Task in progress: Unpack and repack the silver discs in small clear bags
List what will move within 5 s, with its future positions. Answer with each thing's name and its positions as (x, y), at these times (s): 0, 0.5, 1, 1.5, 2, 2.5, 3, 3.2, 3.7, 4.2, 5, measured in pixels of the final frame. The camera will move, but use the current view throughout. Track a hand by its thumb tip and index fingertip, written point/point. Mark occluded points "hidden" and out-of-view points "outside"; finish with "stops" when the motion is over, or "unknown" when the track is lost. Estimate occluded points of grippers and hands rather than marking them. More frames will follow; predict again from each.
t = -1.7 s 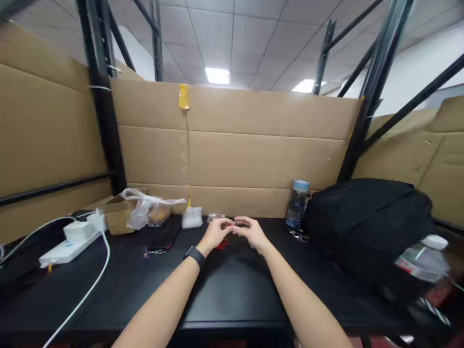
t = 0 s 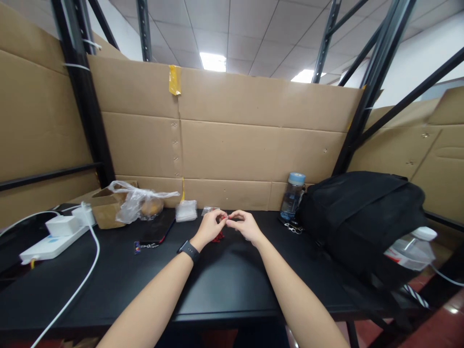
silver disc: (229, 217) (228, 219) (232, 225) (235, 228) (235, 228) (235, 228) (235, 228) (235, 228) (235, 228) (235, 228) hidden
silver disc: hidden hidden hidden (247, 235) (248, 230) (231, 216) (229, 215) (229, 215) (230, 216) (233, 221) (228, 239)
small red cap: (226, 219) (229, 221) (232, 222) (236, 223) (236, 223) hidden hidden hidden hidden hidden hidden
small red cap: hidden hidden hidden hidden (229, 221) (228, 216) (226, 214) (226, 215) (228, 216) (231, 221) (230, 235)
left hand: (226, 219)/(228, 219) (226, 216)/(230, 216) (224, 220)/(227, 218) (227, 235)/(224, 235) (228, 223)/(228, 224) (228, 218)/(228, 217) (226, 216)/(227, 216) (225, 216)/(227, 215) (226, 217)/(227, 217) (231, 225)/(231, 222) (188, 214)/(188, 214)
right hand: (228, 221)/(230, 218) (231, 221)/(232, 223) (237, 221)/(236, 223) (243, 236)/(243, 225) (248, 238)/(246, 227) (231, 226)/(231, 213) (229, 223)/(230, 212) (228, 223)/(230, 214) (230, 217)/(232, 219) (233, 218)/(232, 221) (233, 234)/(231, 234)

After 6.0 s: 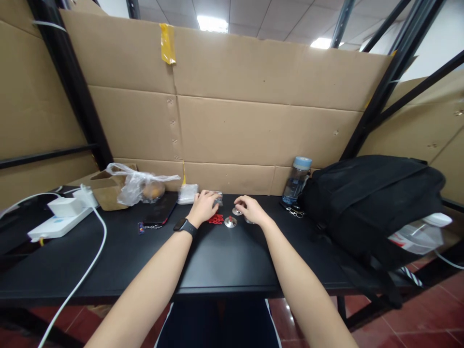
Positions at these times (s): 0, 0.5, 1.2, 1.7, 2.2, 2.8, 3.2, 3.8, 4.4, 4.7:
silver disc: (237, 211) (237, 213) (252, 185) (234, 196) (230, 201) (239, 196) (243, 195) (239, 205) (237, 206) (235, 210)
silver disc: (231, 222) (231, 223) (221, 197) (224, 197) (228, 201) (238, 196) (242, 195) (239, 205) (236, 206) (235, 210)
small clear bag: (216, 198) (215, 202) (215, 202) hidden hidden (215, 204) (222, 204) (228, 203) stops
small red cap: hidden hidden (255, 186) (236, 196) hidden hidden hidden hidden hidden hidden
small red cap: (231, 218) hidden hidden (221, 197) (227, 196) (234, 196) hidden hidden hidden hidden
left hand: (217, 205)/(223, 199) (231, 218)/(232, 221) (217, 194)/(218, 197) (223, 195)/(223, 197) (226, 199)/(227, 200) (212, 198)/(214, 199) (217, 208)/(223, 209) (227, 213)/(232, 214) (229, 220)/(233, 217) (230, 222)/(234, 219)
right hand: (237, 209)/(233, 206) (241, 211)/(234, 212) (254, 186)/(253, 187) (236, 196)/(236, 197) (230, 199)/(232, 201) (240, 196)/(239, 190) (241, 195)/(242, 188) (237, 214)/(236, 205) (232, 215)/(234, 208) (235, 216)/(234, 212)

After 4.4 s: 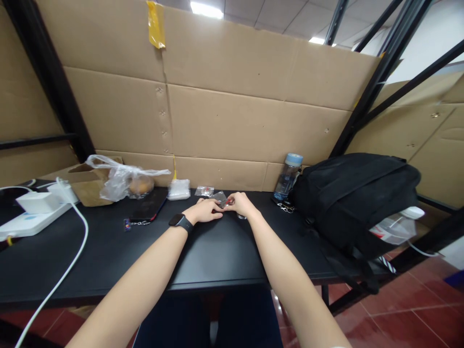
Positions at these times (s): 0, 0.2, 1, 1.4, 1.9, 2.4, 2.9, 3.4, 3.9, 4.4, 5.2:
silver disc: (229, 202) (228, 206) (225, 205) (223, 201) (224, 205) (223, 203) (224, 202) (223, 204) (223, 202) (226, 202) (222, 196)
silver disc: (228, 202) (227, 206) (224, 205) (222, 201) (223, 206) (222, 204) (223, 202) (222, 205) (223, 203) (225, 203) (221, 196)
left hand: (221, 215)/(225, 213) (222, 217)/(226, 214) (221, 220)/(226, 218) (218, 201)/(224, 196) (203, 191)/(203, 189) (211, 208)/(214, 201) (215, 200)/(215, 196) (217, 207)/(219, 207) (216, 200)/(217, 202) (213, 199)/(217, 195) (205, 205)/(205, 207)
right hand: (224, 211)/(227, 203) (227, 211)/(227, 208) (226, 205)/(227, 201) (224, 205)/(225, 198) (238, 201)/(232, 197) (231, 208)/(228, 205) (232, 202)/(231, 198) (229, 208)/(227, 205) (230, 200)/(226, 198) (235, 199)/(230, 200) (223, 201)/(221, 197)

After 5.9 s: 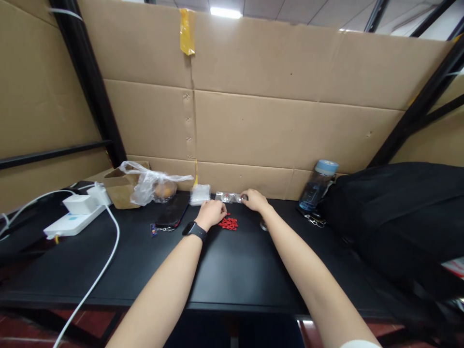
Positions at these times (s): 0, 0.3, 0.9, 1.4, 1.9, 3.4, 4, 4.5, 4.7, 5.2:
silver disc: (263, 224) (266, 222) (266, 222) (265, 222) (250, 205) (250, 221) stops
silver disc: hidden hidden hidden hidden hidden hidden (267, 224) (265, 223) (266, 224) (259, 210)
small red cap: hidden (230, 209) (244, 211) (247, 211) (248, 208) (254, 218) stops
small red cap: hidden hidden hidden hidden hidden (224, 212) (236, 209) (240, 210) (242, 210) (250, 209)
left hand: (225, 212)/(226, 215) (226, 208)/(228, 210) (242, 211)/(242, 211) (245, 211)/(245, 211) (248, 208)/(247, 207) (224, 212)/(223, 212) (233, 210)/(233, 210) (240, 210)/(241, 211) (241, 209)/(241, 210) (249, 209)/(249, 211)
right hand: (244, 201)/(241, 198) (263, 226)/(259, 214) (269, 229)/(263, 218) (268, 229)/(265, 220) (252, 216)/(252, 204) (254, 215)/(253, 216) (269, 233)/(266, 222) (267, 232)/(266, 221) (267, 232)/(266, 221) (259, 220)/(258, 205)

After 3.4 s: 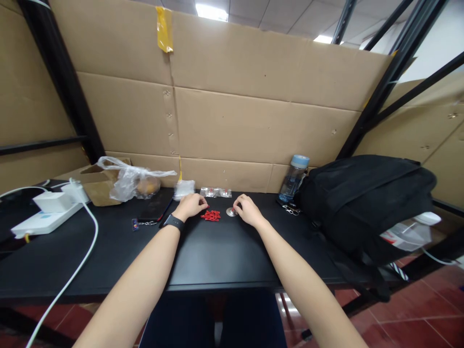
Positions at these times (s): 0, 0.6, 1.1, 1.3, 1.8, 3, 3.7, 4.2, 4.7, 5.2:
silver disc: (231, 212) (231, 211) (231, 211) (231, 211) (231, 211) (231, 211) (231, 212) (231, 199) stops
silver disc: hidden (247, 214) (246, 213) (246, 214) (238, 200) (234, 200) (221, 203) (222, 202) (228, 197) (229, 200)
small red cap: (234, 208) (232, 207) (232, 207) (232, 207) (232, 207) hidden hidden hidden (234, 197) hidden
small red cap: (207, 205) (218, 201) (222, 202) (223, 202) (230, 200) (232, 199) (218, 203) (220, 201) (225, 198) hidden
left hand: (207, 205)/(206, 206) (215, 202)/(215, 203) (221, 202)/(222, 203) (222, 201)/(222, 202) (229, 200)/(229, 202) (231, 201)/(233, 199) (218, 201)/(220, 203) (221, 200)/(222, 202) (227, 199)/(228, 198) (228, 200)/(229, 200)
right hand: (235, 206)/(234, 207) (248, 221)/(246, 212) (247, 221)/(246, 212) (247, 221)/(246, 212) (238, 209)/(238, 197) (233, 202)/(234, 205) (234, 211)/(232, 211) (236, 200)/(234, 201) (232, 198)/(233, 198) (231, 200)/(229, 193)

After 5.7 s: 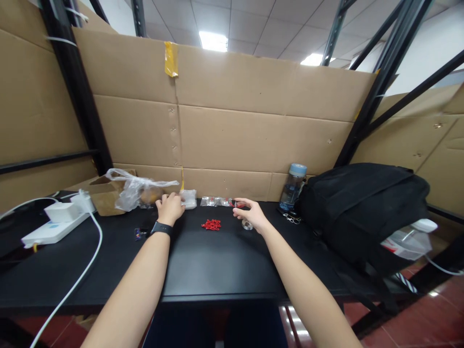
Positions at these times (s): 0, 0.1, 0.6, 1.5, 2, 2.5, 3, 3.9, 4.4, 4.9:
silver disc: (236, 205) (236, 204) (244, 202) (238, 207) (235, 213) (232, 217) (230, 217) (227, 215) (232, 210) (227, 212)
silver disc: (236, 205) (235, 204) (243, 202) (237, 208) (234, 214) (231, 217) (229, 218) (226, 215) (231, 211) (227, 212)
small clear bag: (186, 195) (185, 194) (225, 203) (225, 211) (223, 211) (224, 213) (224, 213) (226, 216) (230, 215) (227, 212)
left hand: (184, 204)/(185, 201) (182, 202)/(182, 203) (224, 208)/(224, 209) (229, 223)/(230, 222) (228, 225)/(231, 221) (228, 228)/(232, 225) (229, 229)/(233, 227) (224, 229)/(229, 226) (222, 223)/(230, 216) (221, 211)/(225, 205)
right hand: (234, 210)/(234, 199) (235, 209)/(236, 199) (240, 205)/(242, 195) (234, 216)/(235, 207) (232, 221)/(234, 216) (235, 221)/(232, 218) (234, 221)/(231, 221) (231, 218)/(231, 214) (231, 215)/(232, 209) (233, 215)/(233, 215)

